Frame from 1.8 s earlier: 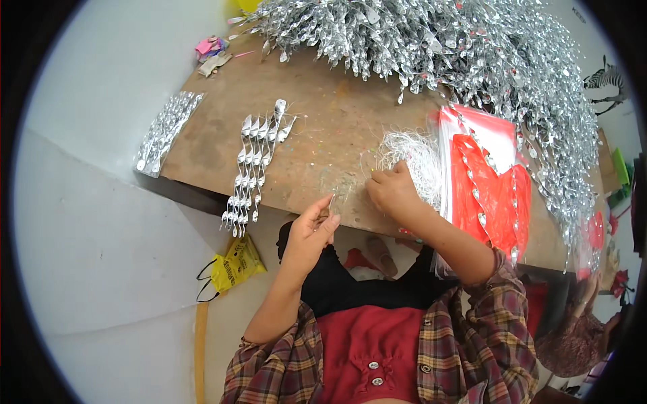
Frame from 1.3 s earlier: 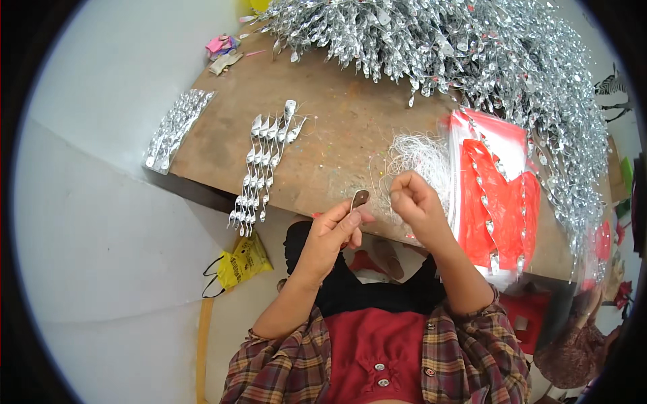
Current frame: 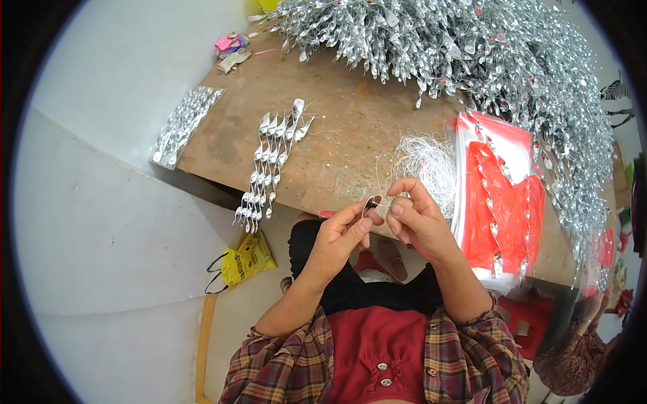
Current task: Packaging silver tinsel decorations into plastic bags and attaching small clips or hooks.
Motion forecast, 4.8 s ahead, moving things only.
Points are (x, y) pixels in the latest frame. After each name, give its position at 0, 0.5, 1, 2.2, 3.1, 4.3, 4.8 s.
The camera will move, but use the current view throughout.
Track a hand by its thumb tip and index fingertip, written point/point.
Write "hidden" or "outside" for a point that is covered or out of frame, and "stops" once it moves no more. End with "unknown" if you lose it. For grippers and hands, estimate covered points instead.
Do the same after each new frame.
twisted silver foil strip: (369, 207) (380, 218) (371, 225) (322, 240) (308, 258) (314, 254) (304, 263)
thin white string: hidden (386, 208) (377, 207) (381, 205) (376, 218) (370, 217) (382, 222)
left hand: (368, 221)/(374, 202) (379, 232)/(379, 207) (369, 213)/(373, 211) (349, 237)/(351, 217) (370, 225)/(372, 224) (369, 224)/(369, 220) (370, 225)/(375, 222)

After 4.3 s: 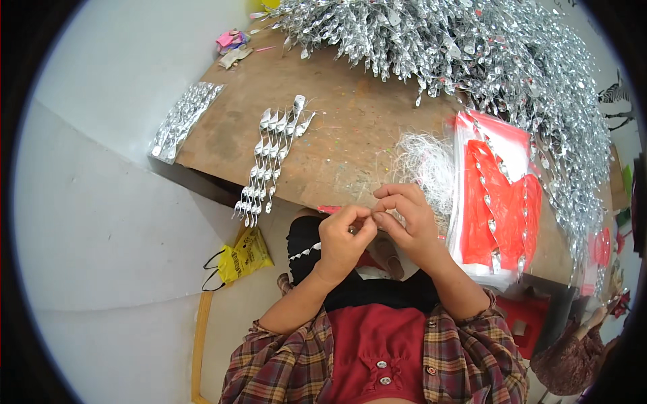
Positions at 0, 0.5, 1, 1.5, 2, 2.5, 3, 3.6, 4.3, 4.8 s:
twisted silver foil strip: (314, 247) (305, 256) (307, 255) (304, 257) (368, 235) (278, 156) (286, 147) hidden hidden hidden
twisted silver foil strip: hidden hidden hidden hidden hidden hidden (435, 88) (357, 203) (328, 232) (326, 222)
thin white string: (371, 211) (383, 216) (382, 217) (392, 216) (429, 187) hidden hidden hidden hidden hidden
left hand: (370, 217)/(370, 214) (371, 218)/(376, 215) (374, 219)/(378, 216) (378, 225)/(384, 222) (363, 249)/(369, 234) (274, 144)/(266, 136) (286, 163)/(281, 145) (326, 145)/(336, 139) (321, 188)/(331, 180) (319, 182)/(332, 175)
right hand: (381, 217)/(383, 210) (390, 216)/(390, 209) (388, 218)/(389, 213) (407, 193)/(404, 193) (466, 159)/(463, 155) (441, 166)/(439, 160) (421, 86)/(422, 86) (399, 262)/(398, 261) (391, 188)/(387, 186) (387, 174)/(386, 170)

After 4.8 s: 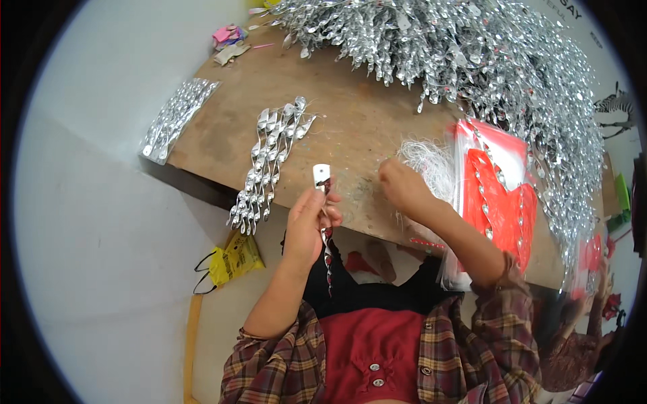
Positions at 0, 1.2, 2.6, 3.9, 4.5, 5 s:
twisted silver foil strip: (326, 232) (380, 203) (364, 236) (344, 252) (299, 256) (303, 255)
thin white string: (382, 176) (398, 199) (370, 202) (368, 227) (375, 222) (374, 219)
left hand: (318, 192)/(332, 184) (377, 224)/(378, 199) (366, 204)/(360, 195) (348, 256)/(355, 241) (363, 231)/(364, 228) (365, 226)/(368, 222)
right hand: (386, 182)/(385, 178) (406, 203)/(411, 189) (381, 213)/(375, 212) (389, 204)/(384, 205) (389, 215)/(383, 204) (379, 221)/(380, 214)

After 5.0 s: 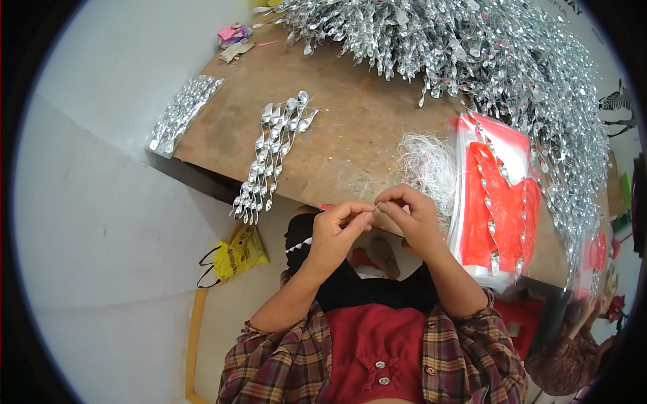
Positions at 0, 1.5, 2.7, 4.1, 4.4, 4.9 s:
twisted silver foil strip: (304, 243) (294, 251) hidden (416, 222) (262, 134) (268, 146)
thin white string: (375, 208) (374, 216) (372, 217) (482, 167) hidden hidden
left hand: (366, 216)/(369, 212) (364, 218)/(368, 216) (352, 220)/(359, 214) (404, 248)/(411, 230) (264, 155)/(257, 147) (263, 157)/(260, 144)
right hand: (380, 211)/(381, 204) (382, 215)/(380, 206) (388, 199)/(386, 199) (525, 145)/(523, 137) (477, 162)/(471, 148) (454, 137)/(451, 132)

